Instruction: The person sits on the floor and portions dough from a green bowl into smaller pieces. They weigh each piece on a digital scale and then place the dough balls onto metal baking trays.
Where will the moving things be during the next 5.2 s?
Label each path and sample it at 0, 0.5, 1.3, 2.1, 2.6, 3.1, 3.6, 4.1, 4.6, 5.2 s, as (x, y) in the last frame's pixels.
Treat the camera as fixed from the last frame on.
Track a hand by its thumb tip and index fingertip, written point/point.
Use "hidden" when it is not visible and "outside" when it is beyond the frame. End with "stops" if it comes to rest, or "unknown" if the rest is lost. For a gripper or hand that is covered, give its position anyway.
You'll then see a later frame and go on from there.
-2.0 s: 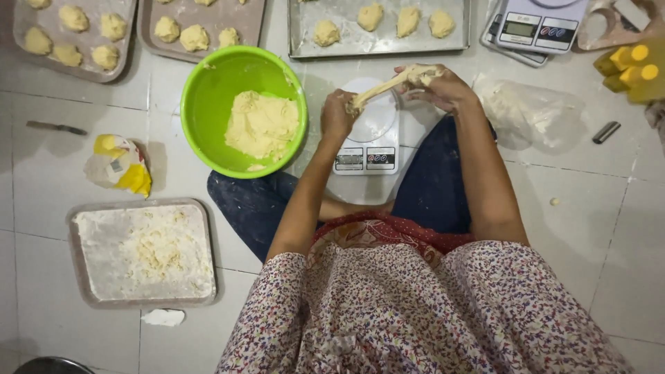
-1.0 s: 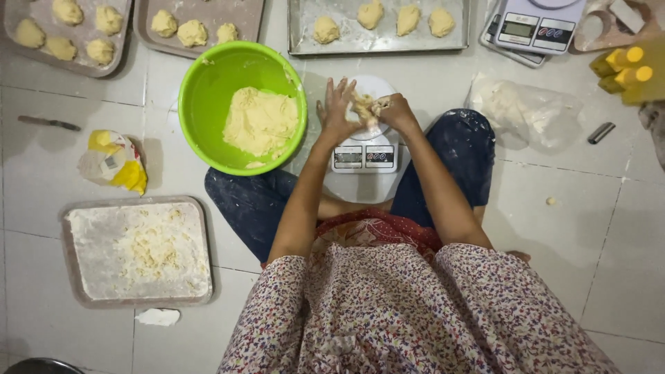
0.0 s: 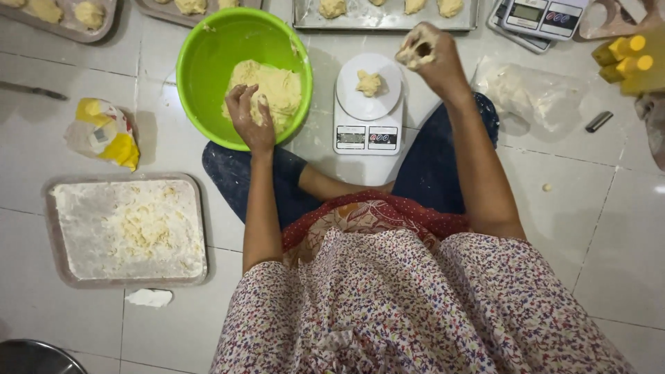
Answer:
left hand: (258, 97)/(258, 87) (261, 99)/(261, 88) (315, 100)/(309, 87) (372, 97)/(363, 88) (361, 87)/(360, 85) (369, 94)/(365, 84) (370, 101)/(352, 71) (347, 75)/(346, 65) (278, 88)/(280, 70) (261, 98)/(257, 83)
right hand: (400, 55)/(404, 49) (426, 45)/(430, 39) (392, 72)/(380, 46) (403, 98)/(374, 48) (405, 83)/(416, 32) (393, 72)/(387, 55) (393, 71)/(387, 56) (396, 72)/(387, 58) (396, 83)/(388, 62) (430, 67)/(427, 50)

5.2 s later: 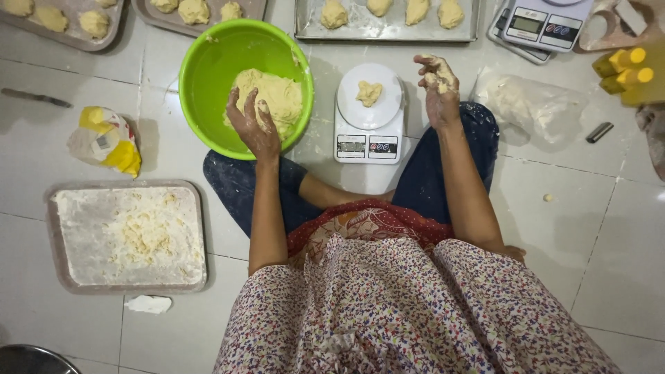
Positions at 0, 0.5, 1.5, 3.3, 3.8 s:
small yellow dough ball: (369, 93) (369, 93) (377, 67) outside outside
left hand: (258, 105)/(255, 89) (261, 111)/(253, 98) (206, 137)/(181, 133) (199, 141)/(192, 134) (218, 122)/(185, 118)
right hand: (428, 74)/(425, 58) (387, 100)/(383, 88) (386, 76)/(385, 62) outside (254, 38)/(247, 36)

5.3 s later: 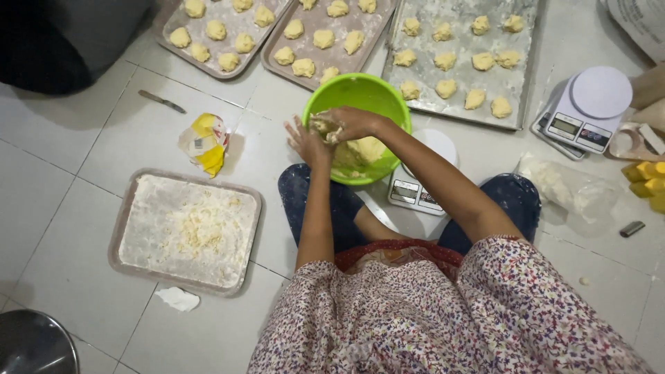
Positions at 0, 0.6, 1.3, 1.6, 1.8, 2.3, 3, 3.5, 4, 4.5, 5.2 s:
small yellow dough ball: hidden hidden (341, 125) (337, 121) (348, 118) (383, 101) (451, 130) (435, 142) (436, 155) (434, 155) (428, 156)
left hand: (335, 145)/(310, 121) (329, 128)/(325, 123) (318, 153)/(295, 118) (342, 135)/(326, 124) (344, 134)/(329, 119) (338, 135)/(330, 127) (324, 130)/(322, 84) (438, 156)/(437, 145) (415, 161)/(410, 149) (422, 167)/(423, 154) (421, 156)/(419, 139)
right hand: (327, 140)/(314, 121) (354, 118)/(316, 95) (332, 135)/(342, 118) (336, 134)/(342, 113) (333, 122)/(345, 108) (378, 110)/(374, 92) (441, 158)/(449, 95) (431, 169)/(436, 118) (450, 175)/(449, 132) (454, 148)/(457, 144) (437, 167)/(441, 156)

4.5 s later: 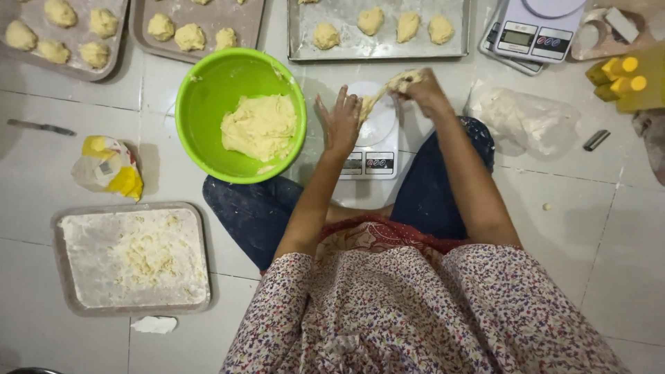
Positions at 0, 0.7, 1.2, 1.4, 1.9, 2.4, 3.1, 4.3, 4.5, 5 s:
sticky handful of yellow dough: hidden hidden hidden hidden hidden hidden hidden (259, 107) (255, 109) (248, 116)
left hand: (362, 117)/(360, 101) (351, 113)/(347, 88) (361, 125)/(364, 117) (357, 126)/(365, 117) (338, 122)/(347, 113) (266, 136)/(272, 124) (209, 150)/(200, 130) (258, 113)/(235, 100) (257, 115)/(245, 116) (241, 155)/(211, 117)
right hand: (390, 88)/(395, 81) (377, 115)/(379, 100) (383, 108)/(381, 102) (384, 119)/(383, 110) (426, 86)/(419, 69) (439, 90)/(438, 78) (270, 127)/(248, 108) (258, 134)/(236, 99) (287, 100)/(268, 57) (251, 124)/(248, 111)

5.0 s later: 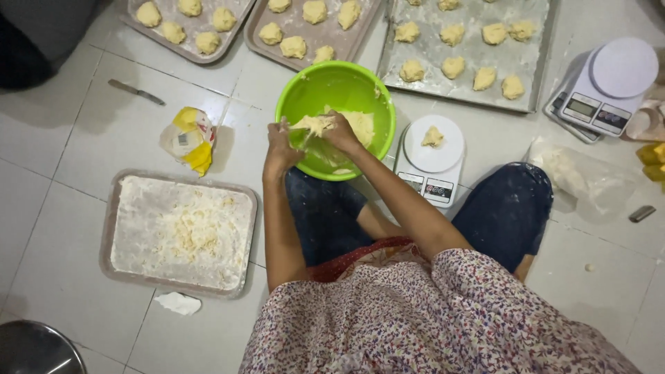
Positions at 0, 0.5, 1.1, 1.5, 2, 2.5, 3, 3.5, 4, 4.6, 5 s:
small yellow dough ball: (433, 137) (433, 137) (433, 137) (433, 137) (433, 137) (433, 137) (431, 137) (422, 138) (418, 132) stops
sticky handful of yellow dough: (315, 125) (327, 114) (378, 82) (420, 100) (447, 119) (477, 124) (441, 141) (440, 142) (442, 143) (435, 138) (451, 132)
left hand: (301, 156)/(283, 119) (316, 129)/(299, 111) (312, 133)/(284, 120) (335, 93)/(326, 77) (427, 129)/(429, 120) (405, 132)/(406, 121) (429, 152)/(420, 126) (401, 132)/(398, 121) (395, 115)/(391, 119) (414, 125)/(410, 122) (418, 129)/(406, 117)
right hand: (314, 133)/(314, 121) (324, 122)/(326, 106) (372, 103)/(375, 64) (437, 129)/(414, 75) (452, 124)/(452, 125) (471, 133)/(481, 121) (434, 149)/(430, 144) (434, 147)/(432, 145) (440, 150)/(439, 145) (429, 139)/(424, 136) (442, 133)/(439, 122)

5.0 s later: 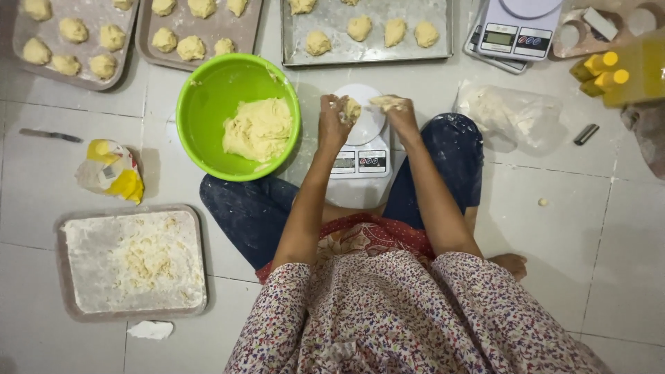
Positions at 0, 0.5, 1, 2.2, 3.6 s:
sticky handful of yellow dough: (386, 103) (377, 105) (377, 100) (436, 100) (434, 101)
left hand: (349, 108)/(335, 98) (336, 103)/(335, 88) (241, 121)/(242, 117) (259, 136)/(255, 126) (264, 131)/(246, 118)
right hand: (376, 106)/(372, 95) (373, 111)/(364, 108) (377, 107)/(366, 101) (425, 112)/(430, 82) (424, 107)/(426, 83)

